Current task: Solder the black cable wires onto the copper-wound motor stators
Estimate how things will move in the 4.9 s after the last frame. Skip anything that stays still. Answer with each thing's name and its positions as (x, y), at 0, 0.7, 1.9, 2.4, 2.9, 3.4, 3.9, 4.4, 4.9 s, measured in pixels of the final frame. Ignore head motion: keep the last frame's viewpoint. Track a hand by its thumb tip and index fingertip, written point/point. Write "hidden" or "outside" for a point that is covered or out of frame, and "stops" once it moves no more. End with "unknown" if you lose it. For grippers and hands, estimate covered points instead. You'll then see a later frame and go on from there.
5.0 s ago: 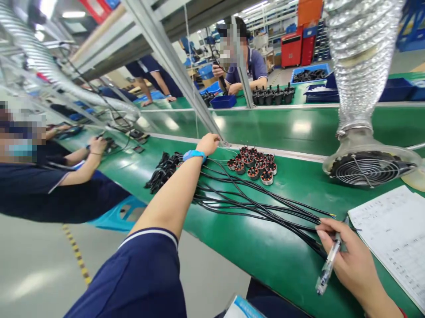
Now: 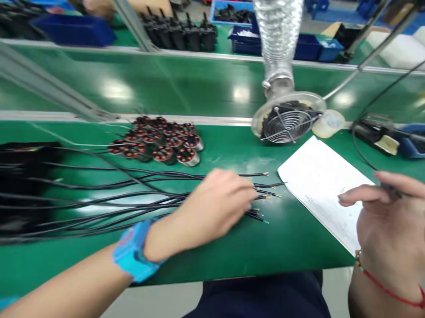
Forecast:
clear pen with black grip: (393, 192) (396, 213) (371, 205) (364, 201) stops
white printed paper form: (329, 193) (327, 209) (310, 197) stops
left hand: (245, 202)/(251, 197) (311, 273)/(315, 236) (356, 268)/(362, 253) (358, 263)/(363, 253) (357, 260)/(368, 254) (352, 263)/(362, 250) (352, 265)/(361, 251) (351, 260)/(360, 250) (350, 264)/(360, 249)
right hand: outside/(403, 178) (353, 195)/(350, 200) (332, 200)/(341, 205) (334, 196)/(341, 200) (327, 200)/(336, 203) (328, 197)/(346, 209) stops

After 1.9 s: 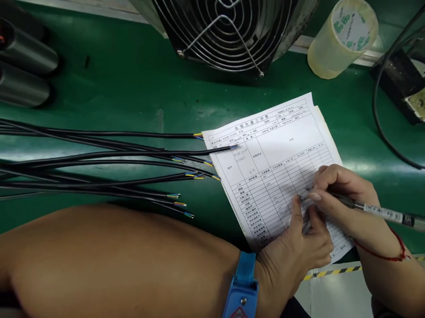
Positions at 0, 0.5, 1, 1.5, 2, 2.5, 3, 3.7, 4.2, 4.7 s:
clear pen with black grip: (369, 208) (358, 199) (351, 203) (361, 201) (357, 200) (356, 200) (356, 199) (357, 198) (357, 200) (360, 197)
left hand: (313, 263)/(325, 243) (317, 259)/(327, 243) (317, 254)/(332, 244) (310, 256)/(326, 241) (308, 259)/(326, 242) (309, 254)/(325, 241) (307, 257)/(324, 241) (304, 255)/(322, 240) (304, 258)/(323, 241) (311, 257)/(318, 240)
right hand: (305, 189)/(318, 197) (311, 183)/(320, 189) (298, 187)/(311, 192) (301, 182)/(322, 203) (301, 181)/(320, 203) (302, 181)/(322, 202) (303, 180)/(323, 201) (302, 180)/(324, 201) (304, 181)/(325, 203) (306, 177)/(324, 199)

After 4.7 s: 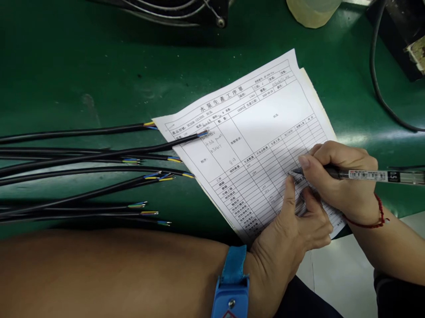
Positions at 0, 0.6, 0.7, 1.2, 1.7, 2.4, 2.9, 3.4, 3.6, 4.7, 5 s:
clear pen with black grip: (360, 175) (360, 173) (360, 173) (360, 173) (362, 171) (360, 173) (366, 167) (362, 159) (355, 163) (354, 170) (354, 169)
left hand: (309, 237)/(315, 219) (310, 238)/(321, 220) (309, 238)/(322, 221) (311, 239)/(316, 218) (312, 240)/(314, 217) (310, 238)/(317, 218) (314, 239)/(324, 217) (315, 237)/(327, 220) (313, 235)/(329, 220) (313, 238)/(323, 221) (313, 238)/(324, 219)
right hand: (297, 159)/(319, 181) (299, 157)/(321, 179) (299, 158)/(322, 179) (299, 157)/(323, 180) (301, 156)/(323, 179) (302, 157)/(326, 181) (304, 150)/(314, 166) (291, 156)/(311, 166) (289, 156)/(306, 166) (292, 157)/(315, 178) (291, 156)/(318, 178)

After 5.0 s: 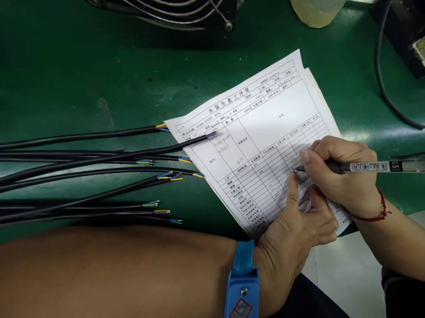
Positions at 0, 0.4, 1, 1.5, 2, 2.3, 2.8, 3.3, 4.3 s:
clear pen with black grip: (361, 167) (361, 167) (362, 166) (363, 167) (363, 168) (369, 164) (383, 140) (366, 139) (360, 147)
left hand: (319, 235)/(329, 217) (314, 234)/(326, 218) (312, 234)/(322, 217) (313, 235)/(326, 218) (316, 236)/(328, 219) (321, 248)/(333, 217) (320, 239)/(330, 201) (324, 239)/(333, 202) (322, 242)/(333, 204)
right hand: (297, 155)/(324, 177) (298, 153)/(323, 177) (297, 150)/(326, 175) (298, 150)/(325, 176) (297, 153)/(326, 176) (308, 145)/(321, 160) (309, 132)/(320, 150) (298, 130)/(316, 153) (289, 139)/(314, 159)

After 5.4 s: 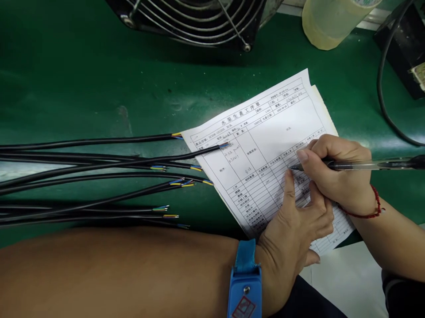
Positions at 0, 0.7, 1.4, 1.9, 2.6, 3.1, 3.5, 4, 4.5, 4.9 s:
right hand: (292, 156)/(319, 174) (290, 156)/(319, 174) (296, 149)/(319, 173) (299, 148)/(321, 170) (297, 148)/(322, 169) (298, 148)/(322, 170) (304, 144)/(327, 167) (303, 142)/(324, 167) (303, 143)/(325, 166) (302, 145)/(325, 168)

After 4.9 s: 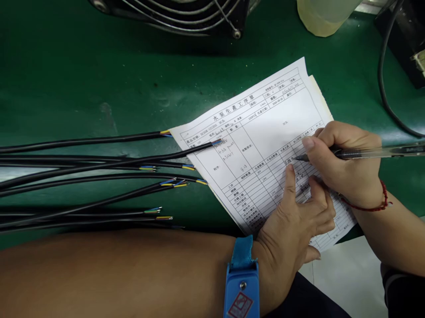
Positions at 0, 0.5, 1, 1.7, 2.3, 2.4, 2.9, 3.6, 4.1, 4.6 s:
clear pen with black grip: (362, 154) (384, 129) (388, 131) (374, 147) (361, 152) (361, 151) (365, 150) (363, 147) (370, 141) (366, 142)
white printed paper form: (268, 159) (268, 159) (279, 174) (281, 157) stops
left hand: (317, 250)/(333, 209) (325, 245)/(331, 205) (299, 234)/(317, 192) (299, 238)/(316, 194) (298, 238)/(316, 194) (298, 237)/(315, 194) (298, 238)/(316, 195) stops
right hand: (299, 140)/(323, 163) (306, 120)/(319, 141) (281, 141)/(304, 147) (285, 139)/(315, 161) (285, 141)/(315, 162) (286, 141)/(316, 162) (289, 137)/(319, 158) (286, 136)/(320, 156) (291, 133)/(323, 153) (290, 133)/(321, 154)

